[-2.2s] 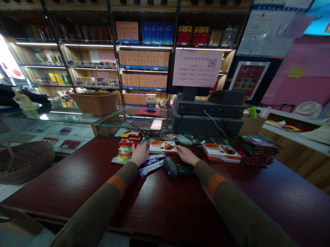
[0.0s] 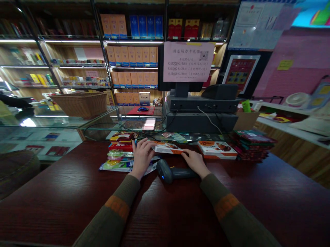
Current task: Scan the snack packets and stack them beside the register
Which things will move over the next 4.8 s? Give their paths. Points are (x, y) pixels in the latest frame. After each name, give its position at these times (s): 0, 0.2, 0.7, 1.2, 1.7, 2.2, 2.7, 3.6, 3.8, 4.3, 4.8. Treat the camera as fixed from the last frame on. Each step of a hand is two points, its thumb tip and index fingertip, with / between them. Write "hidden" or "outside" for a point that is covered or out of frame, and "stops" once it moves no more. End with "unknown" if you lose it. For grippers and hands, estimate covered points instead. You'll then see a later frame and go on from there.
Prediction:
white and orange snack box: (167, 148) (168, 148) (163, 146) (166, 150) (166, 148) (161, 146) (154, 146) stops
handheld barcode scanner: (172, 172) (172, 172) (172, 172) (172, 172) (172, 172) (172, 172) (172, 172) (180, 169) (182, 170) (184, 168) (179, 173)
left hand: (153, 150)/(156, 146) (154, 150)/(157, 146) (160, 150)/(163, 145) (166, 154)/(169, 147) (159, 151)/(161, 145) (156, 151)/(157, 146) (148, 149)/(150, 145) (149, 152)/(152, 147) stops
right hand: (182, 153)/(181, 150) (183, 153)/(183, 147) (173, 152)/(171, 144) (172, 153)/(170, 149) (176, 151)/(174, 148) (176, 152)/(173, 144) (180, 162)/(176, 154) (188, 176)/(181, 164) (189, 176)/(183, 165) (190, 176)/(186, 166) (184, 181)/(179, 166)

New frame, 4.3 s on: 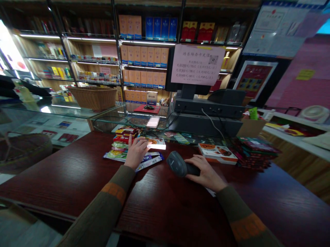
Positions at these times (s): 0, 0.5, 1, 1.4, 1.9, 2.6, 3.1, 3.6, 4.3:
white and orange snack box: (155, 143) (155, 143) (155, 143) (161, 145) (161, 147) (162, 147) (166, 148) (165, 147) (170, 148)
handheld barcode scanner: (181, 166) (176, 170) stops
left hand: (149, 147)/(152, 144) (150, 147)/(152, 143) (149, 146)/(152, 142) (149, 147)/(152, 143) (150, 148)/(153, 144) (153, 148)/(156, 143) (160, 152)/(165, 144) (160, 151)/(164, 148) (160, 151)/(164, 149)
right hand: (186, 173)/(183, 164) (180, 178)/(176, 163) (180, 167)/(177, 158) (186, 152)/(183, 149) (178, 152)/(173, 145) (174, 152)/(170, 148) (173, 152)/(170, 150) (173, 154)/(169, 147) (184, 153)/(184, 149)

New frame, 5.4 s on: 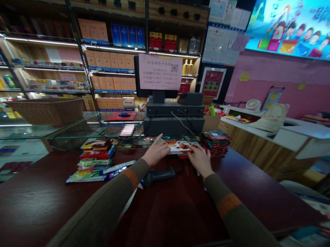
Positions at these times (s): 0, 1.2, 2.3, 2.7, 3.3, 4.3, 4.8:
white and orange snack box: (179, 146) (184, 145) (188, 145) stops
left hand: (167, 150)/(167, 151) (172, 156)/(175, 145) (177, 158)/(180, 145) (177, 159)/(179, 145) (177, 159)/(179, 145) (140, 155)/(145, 143) (117, 154)/(123, 145)
right hand: (190, 152)/(188, 147) (183, 156)/(183, 147) (187, 156)/(187, 147) (188, 157)/(187, 147) (187, 157)/(187, 147) (164, 153)/(162, 146) (147, 152)/(145, 148)

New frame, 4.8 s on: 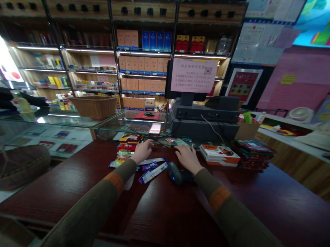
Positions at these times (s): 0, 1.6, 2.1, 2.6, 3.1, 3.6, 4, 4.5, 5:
bunch of brown and yellow snack packets: hidden (131, 139) (131, 141) (135, 144) (139, 147) (142, 154) (145, 156) (148, 157) (150, 161)
left hand: (149, 150)/(153, 141) (120, 135)/(120, 137) (121, 136)/(122, 139) (126, 137)/(126, 143) (130, 139)/(130, 144) (135, 145)/(131, 148) (137, 151)/(135, 148) (142, 156)/(138, 153) (145, 164)/(145, 148)

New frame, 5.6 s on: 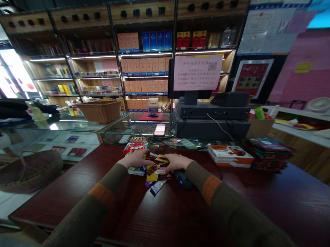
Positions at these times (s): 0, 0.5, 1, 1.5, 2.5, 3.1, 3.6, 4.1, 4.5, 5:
bunch of brown and yellow snack packets: (157, 167) (156, 165) (157, 164) (160, 166) (165, 170) stops
red snack box: (136, 147) (138, 146) (147, 146) (155, 147) (165, 146) (174, 143) (180, 141) (182, 145) stops
left hand: (152, 162)/(150, 150) (132, 147)/(129, 149) (142, 148)/(138, 150) (152, 148)/(145, 147) unknown
right hand: (165, 175)/(160, 158) (163, 160)/(161, 159) (166, 159)/(161, 158) (165, 158)/(159, 157) (174, 152)/(171, 150) (184, 149)/(180, 144) (191, 145)/(188, 143) (193, 145)/(191, 143) (194, 142)/(192, 140) (191, 142)/(189, 139)

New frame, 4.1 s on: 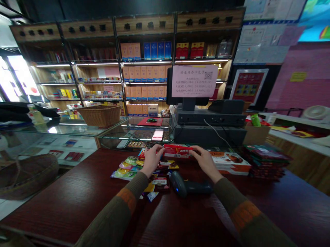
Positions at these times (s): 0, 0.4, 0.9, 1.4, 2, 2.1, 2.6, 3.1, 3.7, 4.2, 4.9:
handheld barcode scanner: (184, 185) (184, 185) (184, 185) (184, 185) (184, 185) (184, 186) (183, 186) (182, 174) (180, 172) (180, 173) (181, 186)
red snack box: (178, 151) (178, 152) (176, 152) (174, 153) (166, 149) stops
left hand: (164, 149)/(164, 150) (166, 159)/(166, 141) (165, 159)/(166, 145) (164, 161)/(165, 146) (156, 156)/(157, 143) stops
right hand: (190, 151)/(188, 149) (191, 149)/(189, 146) (188, 148)/(186, 146) (191, 153)/(188, 146) (191, 184)/(187, 171) (191, 194)/(186, 174) (192, 193)/(187, 181) (187, 181)/(185, 170) (184, 180)/(183, 169) (184, 182)/(182, 168) (187, 197)/(183, 178)

